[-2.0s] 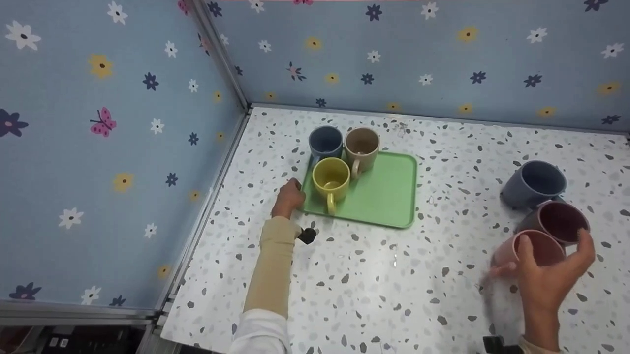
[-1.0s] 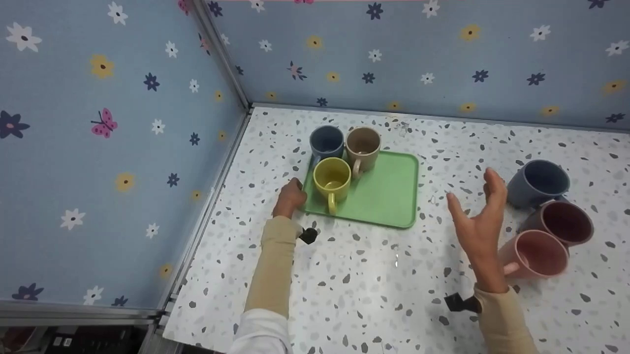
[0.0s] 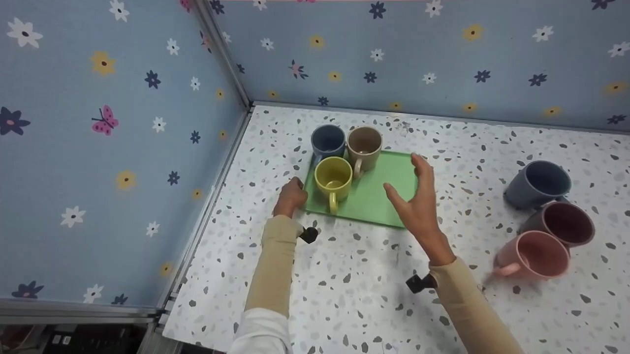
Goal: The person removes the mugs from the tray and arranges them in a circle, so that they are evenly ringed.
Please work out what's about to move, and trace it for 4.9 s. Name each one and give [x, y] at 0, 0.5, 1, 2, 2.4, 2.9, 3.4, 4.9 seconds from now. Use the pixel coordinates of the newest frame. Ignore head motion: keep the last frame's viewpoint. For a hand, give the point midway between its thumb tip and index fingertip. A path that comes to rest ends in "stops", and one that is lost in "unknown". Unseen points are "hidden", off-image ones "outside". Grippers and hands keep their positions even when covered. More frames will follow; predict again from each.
yellow mug: [334, 179] [334, 179] [334, 179] [333, 179] [332, 179] [335, 185] [348, 190] [419, 203]
right hand: [393, 166] [371, 161] [352, 163] [329, 168] [327, 169] [328, 175] [343, 180] [416, 195]

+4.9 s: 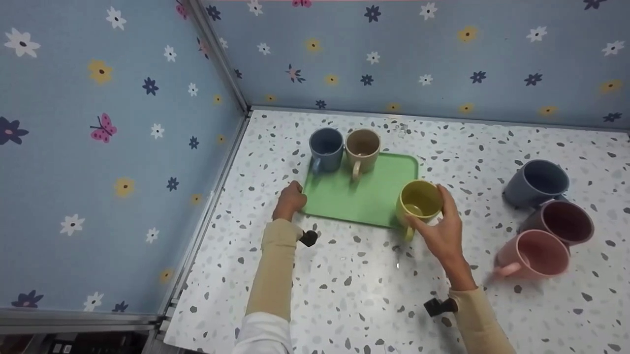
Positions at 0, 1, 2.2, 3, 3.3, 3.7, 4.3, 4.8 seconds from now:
yellow mug: [418, 205] [452, 221] [470, 235] [480, 239] [480, 240] [481, 240] [483, 238] [484, 235]
right hand: [415, 196] [447, 214] [466, 225] [476, 231] [477, 231] [476, 227] stops

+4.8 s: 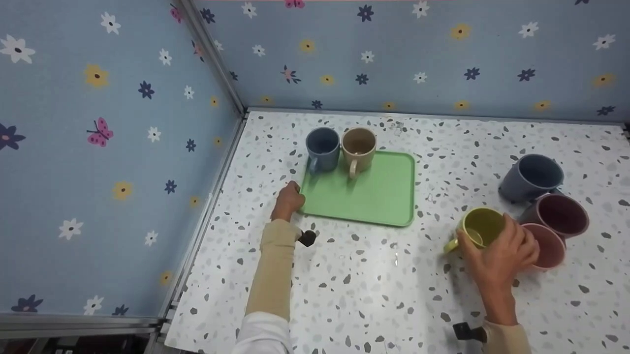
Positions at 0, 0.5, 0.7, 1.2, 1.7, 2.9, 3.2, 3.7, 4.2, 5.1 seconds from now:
right hand: [474, 219] [473, 218] [474, 218] [475, 213] [455, 196] [409, 159] [397, 155] [385, 150] [377, 146] [366, 145]

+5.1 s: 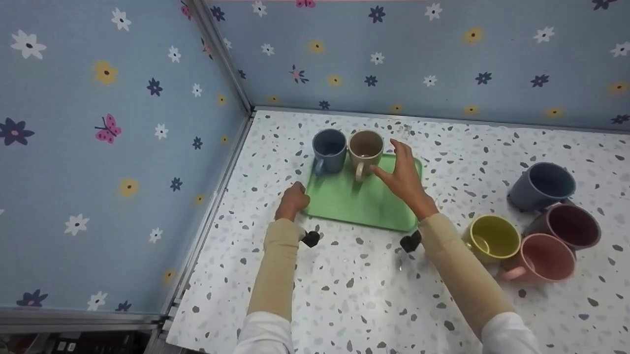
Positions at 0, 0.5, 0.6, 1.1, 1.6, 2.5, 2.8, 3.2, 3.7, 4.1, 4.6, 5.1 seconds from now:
beige mug: [365, 151] [365, 151] [365, 151] [365, 151] [364, 151] [367, 154] [370, 157] [376, 163] [398, 163] [410, 169] [428, 174] [448, 179]
right hand: [374, 148] [368, 145] [367, 145] [360, 143] [358, 142] [360, 143] [363, 146] [371, 149] [393, 150] [405, 157] [423, 162] [443, 167]

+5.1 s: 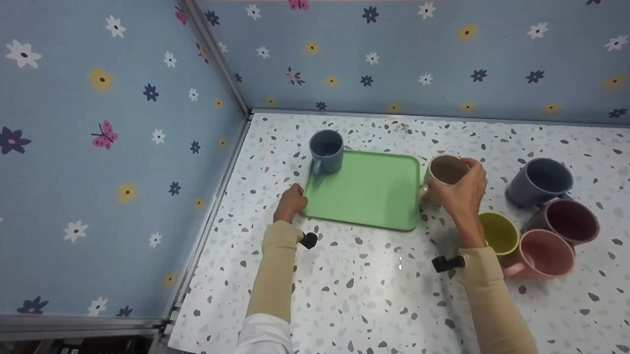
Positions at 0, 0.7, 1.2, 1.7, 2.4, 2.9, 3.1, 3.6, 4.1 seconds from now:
beige mug: [445, 177] [458, 186] [466, 190] [470, 194] [470, 195] stops
right hand: [440, 165] [453, 172] [461, 178] [464, 182] [464, 183] [470, 184] [470, 184] [470, 183] [455, 168]

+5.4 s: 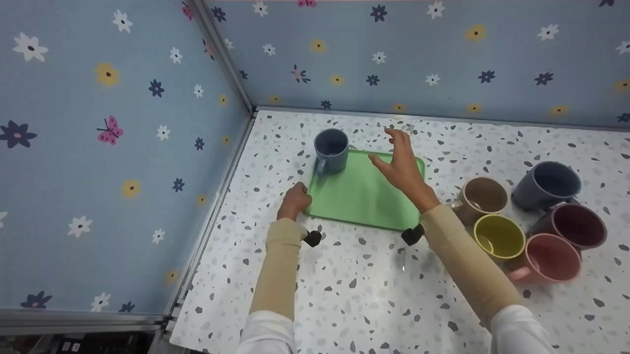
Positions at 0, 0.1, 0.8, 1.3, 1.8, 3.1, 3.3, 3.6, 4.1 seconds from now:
right hand: [371, 138] [369, 139] [358, 138] [350, 136] [338, 140] [325, 138] stops

